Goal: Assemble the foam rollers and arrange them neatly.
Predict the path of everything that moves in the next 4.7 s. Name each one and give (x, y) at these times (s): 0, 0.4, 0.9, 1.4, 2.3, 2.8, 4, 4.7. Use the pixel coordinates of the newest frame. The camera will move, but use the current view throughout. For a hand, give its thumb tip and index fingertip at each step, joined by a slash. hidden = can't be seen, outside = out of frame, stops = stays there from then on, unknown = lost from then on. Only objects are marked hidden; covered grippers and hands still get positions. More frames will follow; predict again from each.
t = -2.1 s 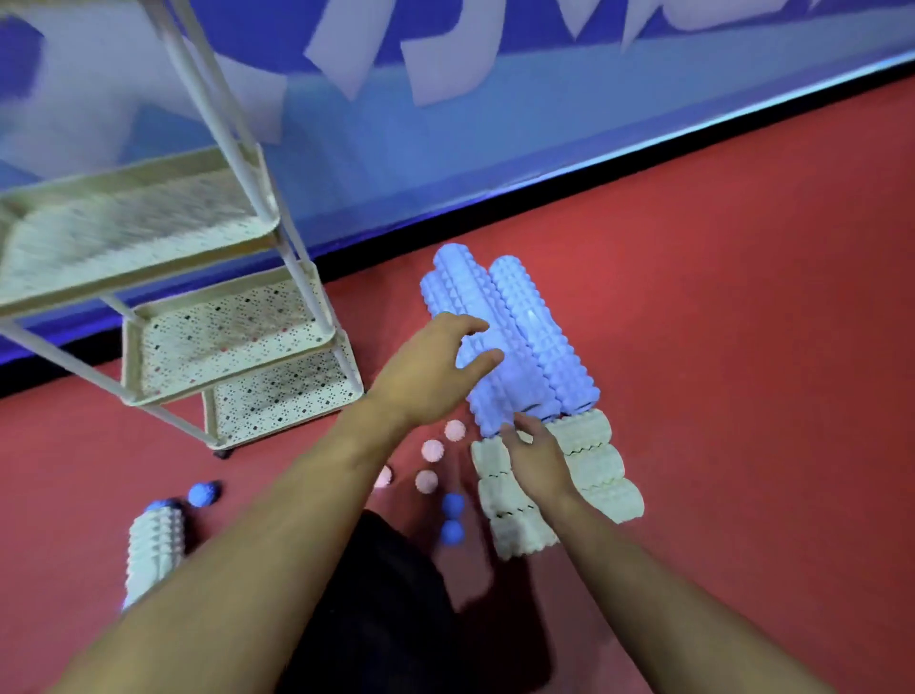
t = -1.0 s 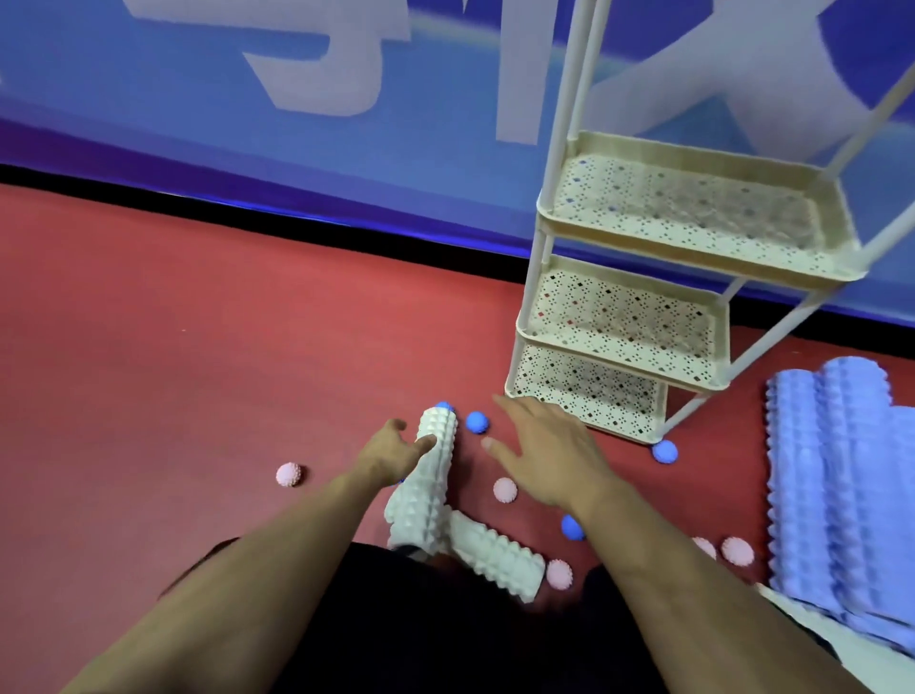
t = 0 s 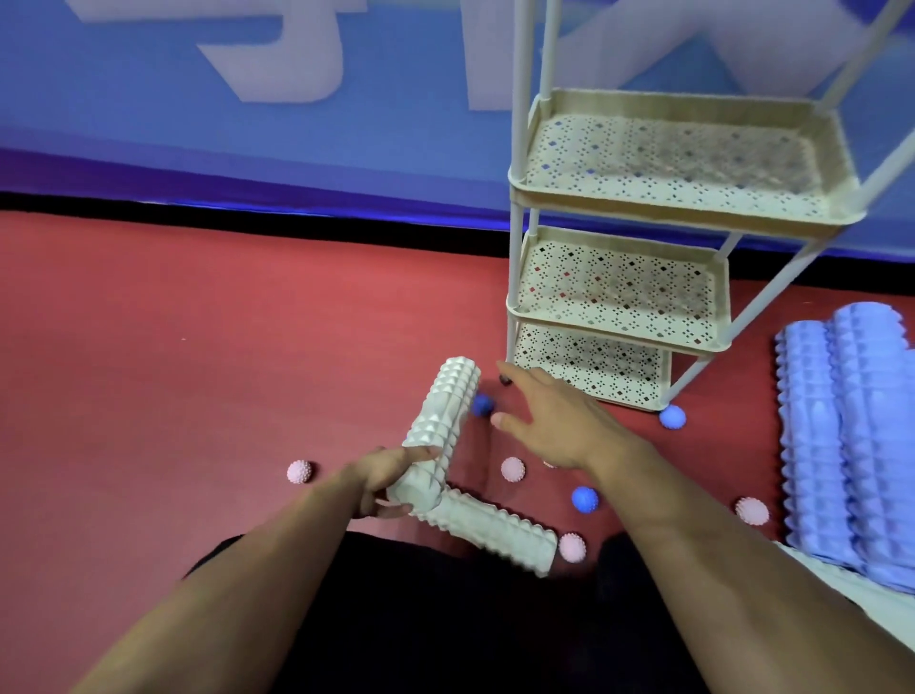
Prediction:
white ridged foam roller: (436, 432) (447, 397) (814, 371) outside outside (910, 644) outside outside
left hand: (445, 452)/(427, 467) (434, 454)/(427, 461) (829, 565)/(765, 535) outside outside outside (853, 362)/(834, 365) (449, 404)/(444, 412)
right hand: (491, 413)/(497, 355) (499, 431)/(512, 359) (876, 455)/(796, 433) outside outside (910, 609)/(885, 638) (852, 454)/(836, 436) (477, 432)/(487, 404)

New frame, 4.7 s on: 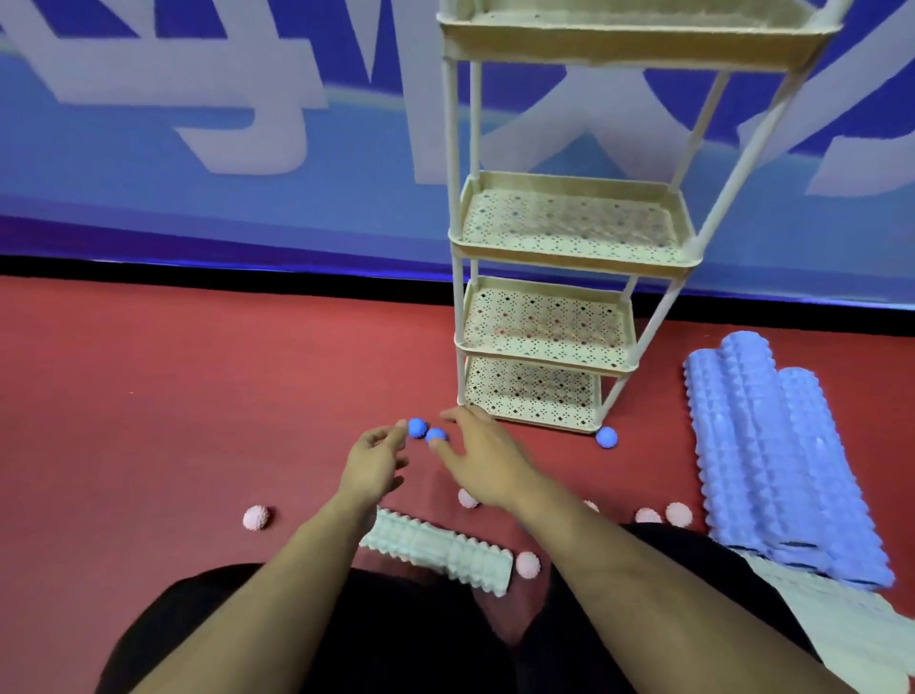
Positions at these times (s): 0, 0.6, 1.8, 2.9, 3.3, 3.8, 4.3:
white ridged foam roller: (436, 551) (433, 541) (424, 424) outside (872, 658) (829, 671) (832, 676)
left hand: (407, 422)/(402, 433) (434, 514)/(422, 553) (446, 419)/(440, 410) outside/(850, 485) outside/(887, 496) (908, 501)/(866, 478) outside/(876, 483)
right hand: (432, 439)/(439, 418) (455, 445)/(458, 395) (443, 454)/(451, 392) outside outside/(866, 617) outside/(821, 646) (834, 682)/(837, 651)

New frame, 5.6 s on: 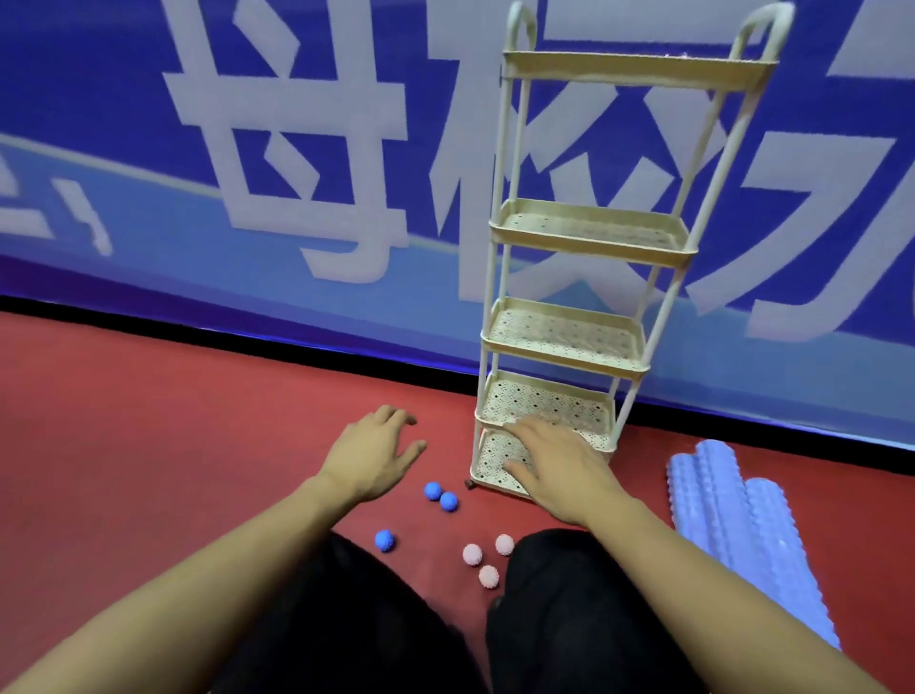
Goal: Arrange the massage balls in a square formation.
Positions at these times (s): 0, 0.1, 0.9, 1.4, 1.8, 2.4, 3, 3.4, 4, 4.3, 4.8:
pink spiky massage ball: (289, 547) (289, 547) (289, 547) (289, 547) (292, 547) (413, 446) (510, 471) (511, 515) (514, 524) stops
blue spiky massage ball: (385, 539) (385, 539) (385, 539) (385, 539) (382, 538) (472, 469) (568, 505) (542, 536) (533, 544) (529, 543) (529, 537)
left hand: (425, 441)/(412, 420) (400, 440)/(388, 422) (301, 483)/(287, 485) (300, 539)/(287, 522) (296, 547)/(298, 545) (420, 453)/(414, 449) (519, 476)/(505, 479) (515, 520)/(507, 513) (510, 534)/(511, 523) (506, 534)/(512, 526) (458, 497)/(457, 493)
right hand: (505, 456)/(504, 418) (483, 457)/(481, 421) (398, 473)/(398, 454) (395, 521)/(392, 508) (381, 556)/(371, 540) (465, 483)/(464, 471) (560, 518)/(561, 500) (537, 544)/(537, 528) (525, 553)/(531, 539) (527, 550)/(530, 534) (530, 533)/(532, 521)

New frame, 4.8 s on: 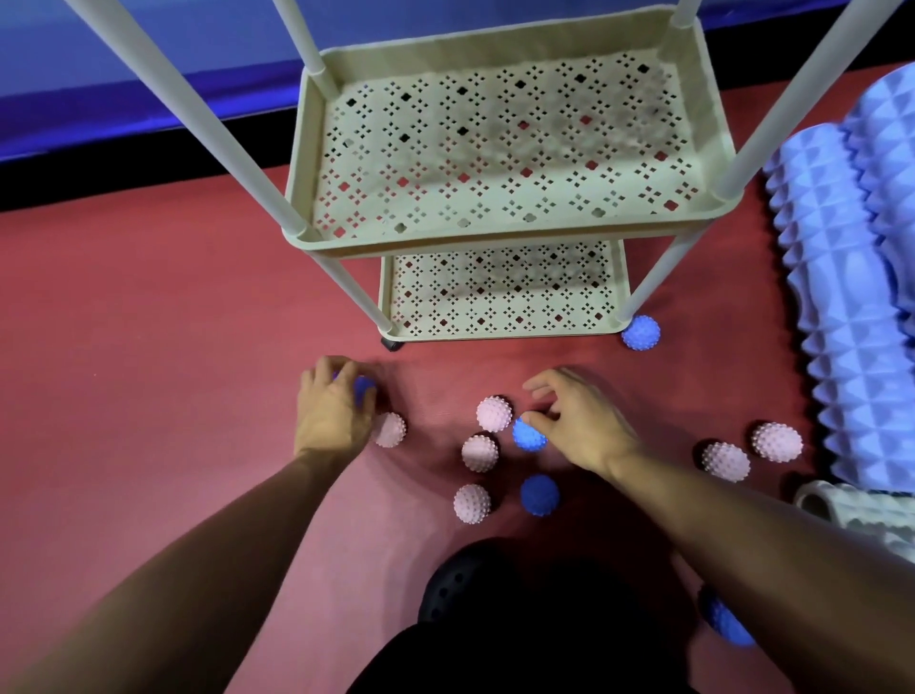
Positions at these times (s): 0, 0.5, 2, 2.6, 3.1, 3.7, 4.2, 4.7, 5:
blue spiky massage ball: (323, 383) (323, 383) (323, 383) (323, 383) (323, 383) (323, 383) (440, 397) stops
blue spiky massage ball: (362, 389) (361, 391) (469, 424) stops
pink spiky massage ball: (387, 429) (387, 429) (394, 424) (423, 438) (439, 443) stops
blue spiky massage ball: (640, 332) (640, 332) (641, 329) (584, 385) (535, 399) stops
blue spiky massage ball: (539, 495) (539, 495) (539, 495) (539, 495) (539, 495) (538, 489) (511, 380) (478, 377) (474, 383)
left hand: (370, 391)/(370, 379) (376, 398)/(365, 373) (414, 433)/(410, 401) (422, 454)/(408, 439) (441, 456)/(425, 436) (474, 520)/(457, 486) (443, 408)/(427, 402) (443, 411)/(444, 376) (445, 408)/(450, 379)
right hand: (528, 416)/(527, 389) (525, 414)/(525, 387) (620, 362)/(658, 326) (572, 395)/(589, 394) (531, 410)/(541, 388) (526, 503)/(550, 471) (508, 394)/(522, 376) (480, 387)/(481, 357) (480, 396)/(475, 368)

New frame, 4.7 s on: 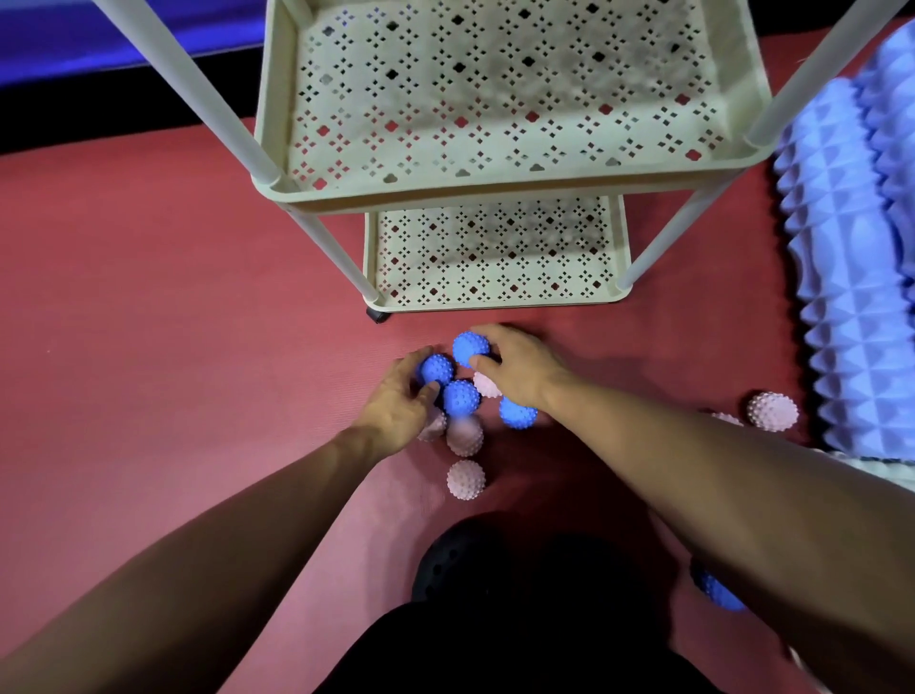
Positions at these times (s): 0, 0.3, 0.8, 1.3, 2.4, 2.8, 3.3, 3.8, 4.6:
pink spiky massage ball: (619, 443) (619, 443) (619, 443) (621, 436) (505, 451) stops
pink spiky massage ball: (708, 478) (708, 478) (708, 478) (708, 478) (708, 478) (707, 483) (635, 432) (560, 398) (560, 404)
pink spiky massage ball: (725, 419) (725, 419) (725, 419) (725, 419) (725, 419) (695, 420) (661, 422) (566, 436) (548, 443)
left hand: (434, 385)/(435, 348) (436, 382)/(442, 352) (470, 374)/(459, 337) (503, 394)/(489, 353) (481, 438)/(459, 356) (503, 438)/(480, 347) (506, 439)/(477, 354) (491, 437)/(474, 352) (500, 424)/(472, 337)
right hand: (473, 359)/(473, 328) (474, 369)/(468, 340) (572, 373)/(570, 339) (610, 465)/(597, 422) (542, 439)/(550, 424) (704, 521)/(675, 461) (621, 449)/(625, 428) (555, 377)/(553, 404) (658, 376)/(666, 362)

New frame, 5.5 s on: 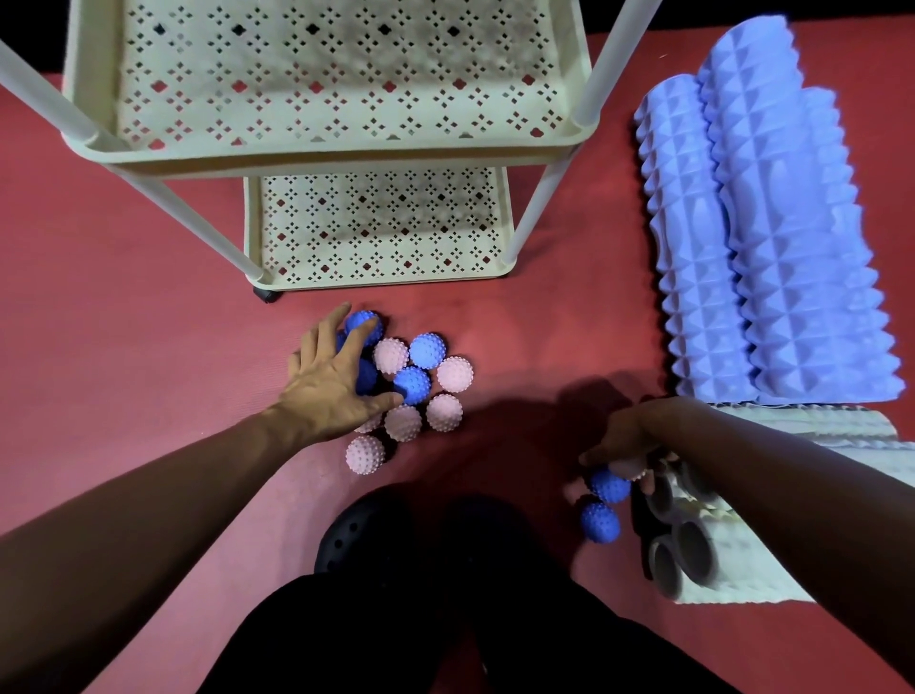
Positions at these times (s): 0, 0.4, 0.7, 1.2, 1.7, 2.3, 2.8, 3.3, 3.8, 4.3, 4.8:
pink spiky massage ball: (628, 467) (618, 467) (534, 367) hidden hidden hidden (459, 338) stops
blue spiky massage ball: (609, 485) (589, 469) (512, 337) (421, 314) (404, 322) stops
blue spiky massage ball: (599, 522) (599, 522) (599, 522) (599, 522) (599, 522) (599, 522) (599, 522) (599, 524) (484, 395) (477, 400) (479, 401)
left hand: (402, 395)/(373, 316) (399, 397)/(372, 319) (394, 392)/(360, 315) (388, 389)/(352, 316) (387, 385)/(356, 314) (386, 380)/(359, 308) (372, 379)/(349, 311) (396, 381)/(374, 314) (356, 363)/(322, 316) (353, 365)/(329, 323) (340, 378)/(322, 320)
right hand: (584, 458)/(629, 468) (576, 457)/(617, 477) (507, 339)/(513, 348) (417, 324)/(425, 298) (414, 313)/(402, 300) (436, 320)/(407, 299) (519, 397)/(521, 384) (579, 518)/(611, 524) (475, 405)/(483, 388) (470, 413)/(478, 386) (482, 386)/(493, 359)

